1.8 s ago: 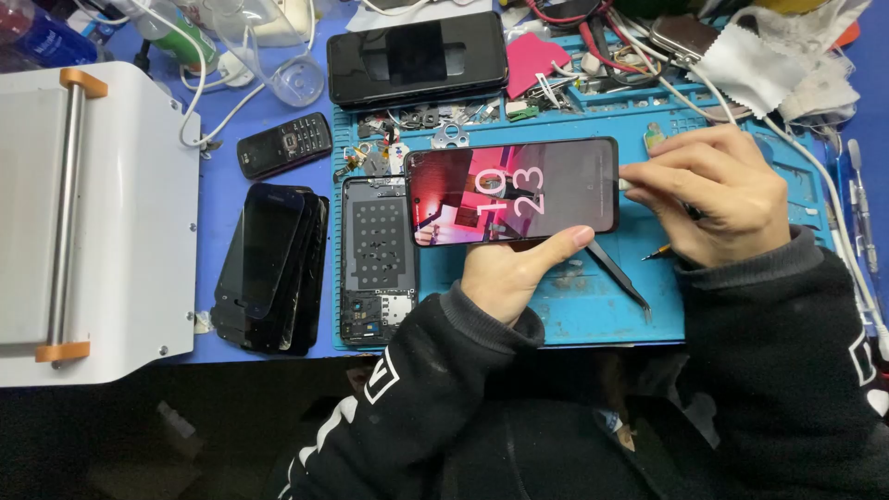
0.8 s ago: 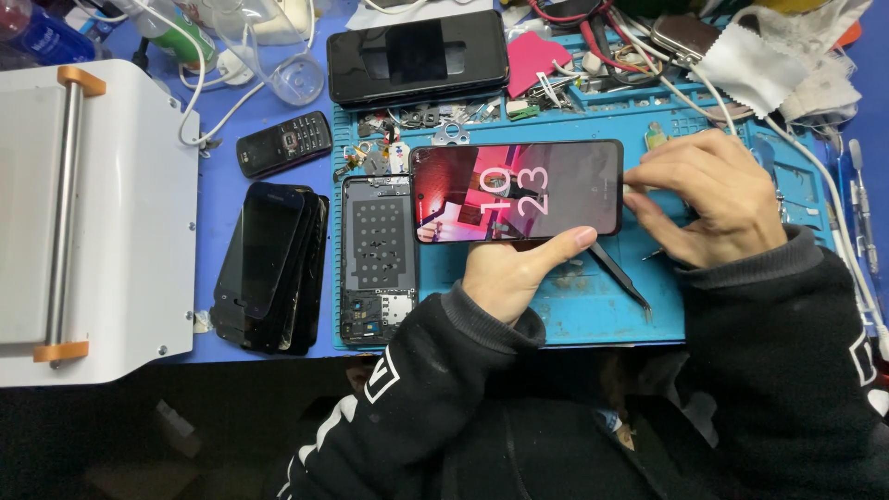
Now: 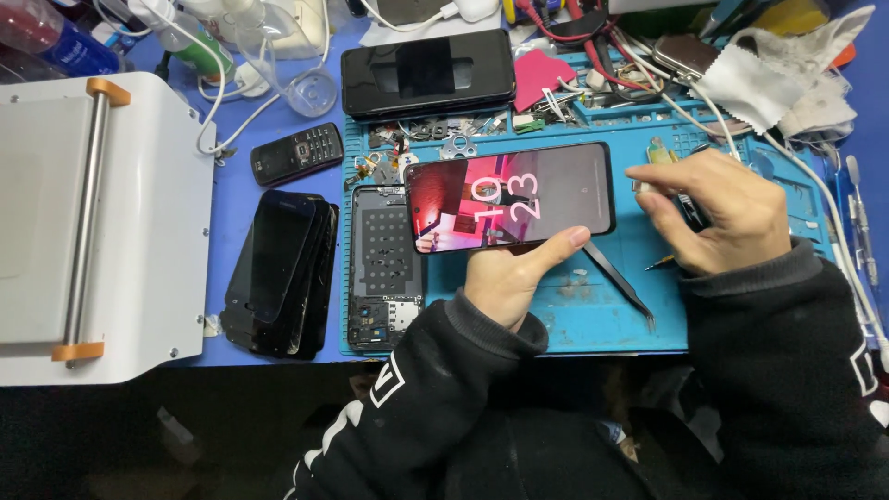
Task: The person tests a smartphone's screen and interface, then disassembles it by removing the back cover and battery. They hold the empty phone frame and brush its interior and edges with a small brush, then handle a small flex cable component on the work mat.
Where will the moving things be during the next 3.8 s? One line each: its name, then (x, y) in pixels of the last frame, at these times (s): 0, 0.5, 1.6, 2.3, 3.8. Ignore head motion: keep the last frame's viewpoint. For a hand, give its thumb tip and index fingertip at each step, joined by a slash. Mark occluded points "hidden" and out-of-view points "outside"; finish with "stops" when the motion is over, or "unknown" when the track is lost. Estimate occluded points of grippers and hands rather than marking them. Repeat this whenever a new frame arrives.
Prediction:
smartphone with pink wallpaper and open back: (510, 197) (513, 196) (527, 197) (519, 208) (529, 212)
white charging cable: (643, 187) (650, 187) (654, 197) (641, 201) (647, 206)
left hand: (577, 239)/(576, 221) (570, 240)/(563, 203) (582, 251)/(574, 208) (593, 256)/(588, 236) (594, 255)/(597, 234)
right hand: (643, 195)/(639, 170) (664, 197)/(656, 166) (661, 194)/(668, 180) (646, 206)/(650, 185) (627, 226)/(645, 156)

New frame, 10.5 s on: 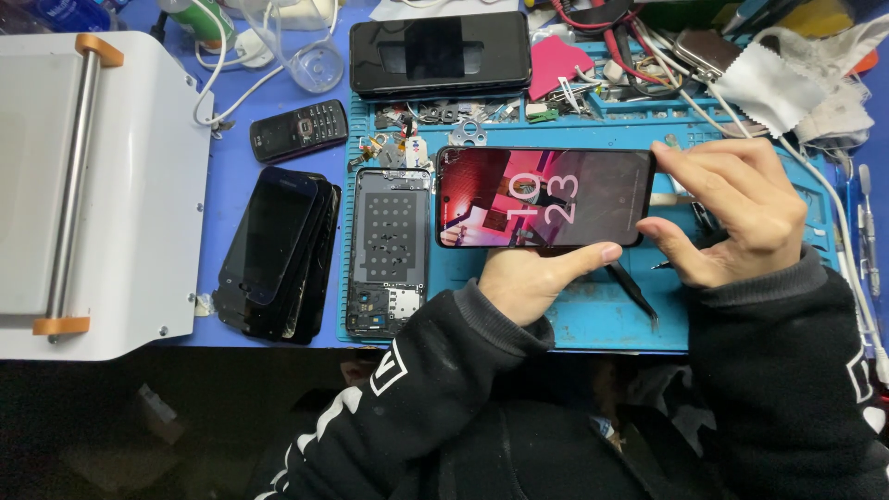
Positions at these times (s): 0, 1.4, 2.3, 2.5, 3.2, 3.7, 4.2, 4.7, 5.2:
smartphone with pink wallpaper and open back: (543, 197) (554, 194) (555, 190) (554, 191) (547, 184) (517, 250) (432, 300) (453, 276) (486, 266)
white charging cable: (663, 200) (669, 202) (669, 200) (673, 200) (664, 248) (655, 238) (653, 233) hidden hidden
left hand: (610, 253)/(610, 230) (618, 253)/(614, 231) (620, 254)/(615, 217) (620, 252)/(615, 218) (613, 243)/(606, 238) (592, 325)/(594, 274) (500, 379)/(508, 322) (510, 356)/(512, 281) (525, 361)/(524, 273)
right hand: (637, 220)/(661, 146) (679, 223)/(677, 194) (675, 216)/(678, 192) (680, 214)/(689, 193) (680, 254)/(706, 225) (704, 235)/(713, 215) (698, 216)/(698, 195) (597, 233)/(577, 196) (587, 229)/(562, 230)

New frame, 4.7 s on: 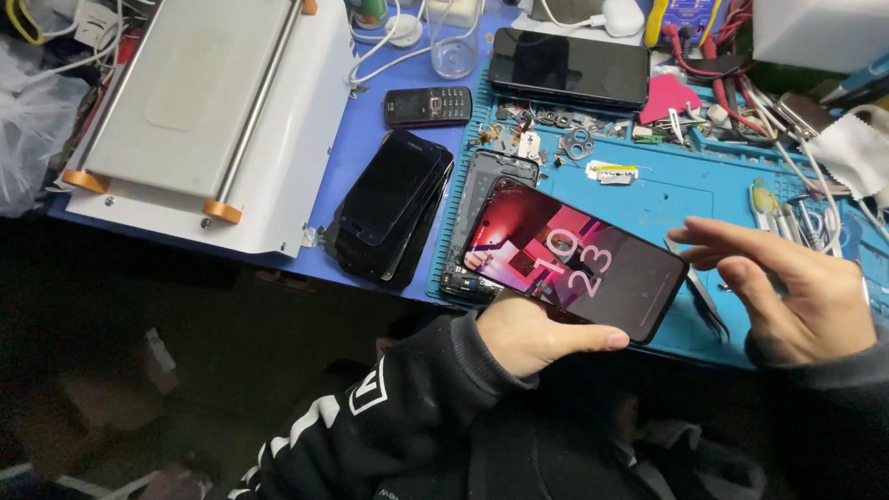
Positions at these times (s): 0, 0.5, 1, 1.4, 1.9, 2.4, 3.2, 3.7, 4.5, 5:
smartphone with pink wallpaper and open back: (574, 261) (594, 265) (607, 264) (611, 262) (617, 264) (619, 260) (623, 259) (640, 241) (629, 234) (628, 252)
left hand: (619, 341)/(625, 280) (631, 350)/(636, 277) (642, 343)/(653, 285) (644, 336)/(652, 290) (650, 344)/(658, 279) (648, 348)/(656, 278) (649, 344)/(656, 273) (644, 326)/(654, 279) (644, 279)/(660, 250) (602, 246)/(623, 221)
right hand: (718, 256)/(699, 223) (699, 255)/(665, 254) (706, 261)/(686, 253) (719, 246)/(682, 253) (706, 251)/(678, 254) (696, 245)/(668, 256) (695, 250)/(668, 246) (707, 236)/(690, 230) (700, 239)/(678, 233) (686, 286)/(673, 272)

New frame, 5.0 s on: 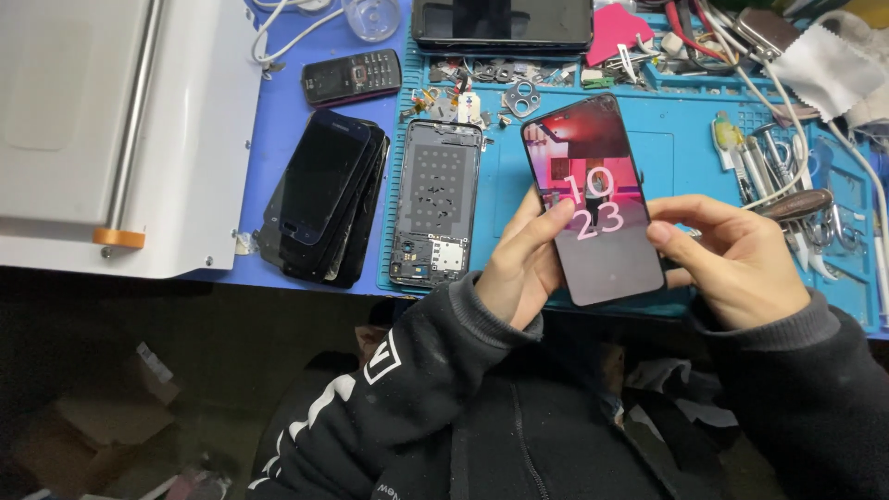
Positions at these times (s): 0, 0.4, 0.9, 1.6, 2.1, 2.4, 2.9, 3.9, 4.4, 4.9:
smartphone with pink wallpaper and open back: (593, 201) (600, 210) (592, 193) (586, 187) stops
left hand: (561, 203)/(584, 168) (590, 226)/(601, 185) (552, 185)/(590, 164) (541, 181)/(583, 161) (536, 181)/(581, 160) (544, 183)/(586, 161) (545, 181)/(587, 161) (536, 177)/(584, 169) stops
right hand: (657, 229)/(643, 214) (677, 235)/(668, 207) (597, 196)/(606, 96) (645, 207)/(644, 161) (577, 234)/(589, 147) (583, 226)/(594, 142) (626, 219)/(639, 146) (625, 271)/(615, 214) (624, 270)/(616, 213) (633, 264)/(628, 205)

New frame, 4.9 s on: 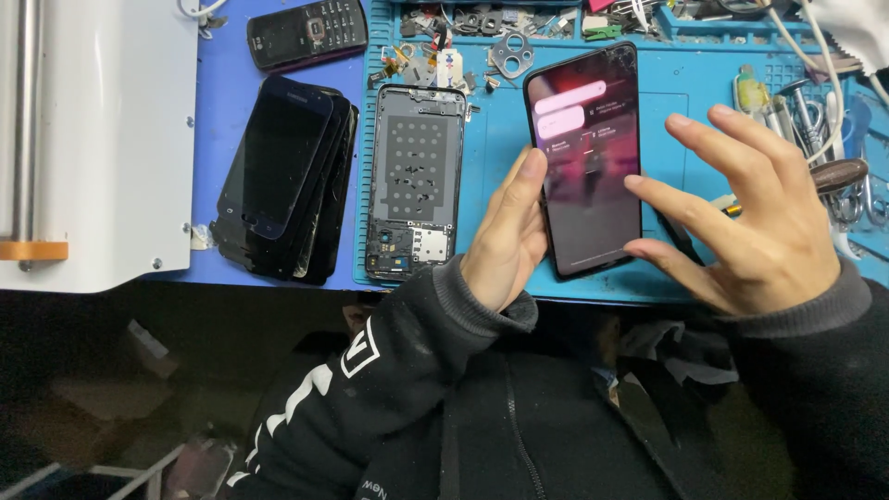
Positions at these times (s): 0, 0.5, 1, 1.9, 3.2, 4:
smartphone with pink wallpaper and open back: (586, 160) (588, 161) (583, 160) (578, 160) (578, 162) (587, 187)
black curved tweezers: (678, 235) (678, 235) (678, 235) (683, 192) (741, 157) (741, 157)
left hand: (528, 158)/(587, 142) (528, 157)/(585, 140) (521, 151)/(593, 134) (510, 147)/(589, 136) (513, 151)/(587, 138) (633, 249)/(590, 126)
right hand: (640, 245)/(637, 181) (640, 247)/(638, 181) (674, 209)/(672, 161) (684, 209)/(695, 177) (652, 220)/(645, 183) (667, 237)/(658, 207)

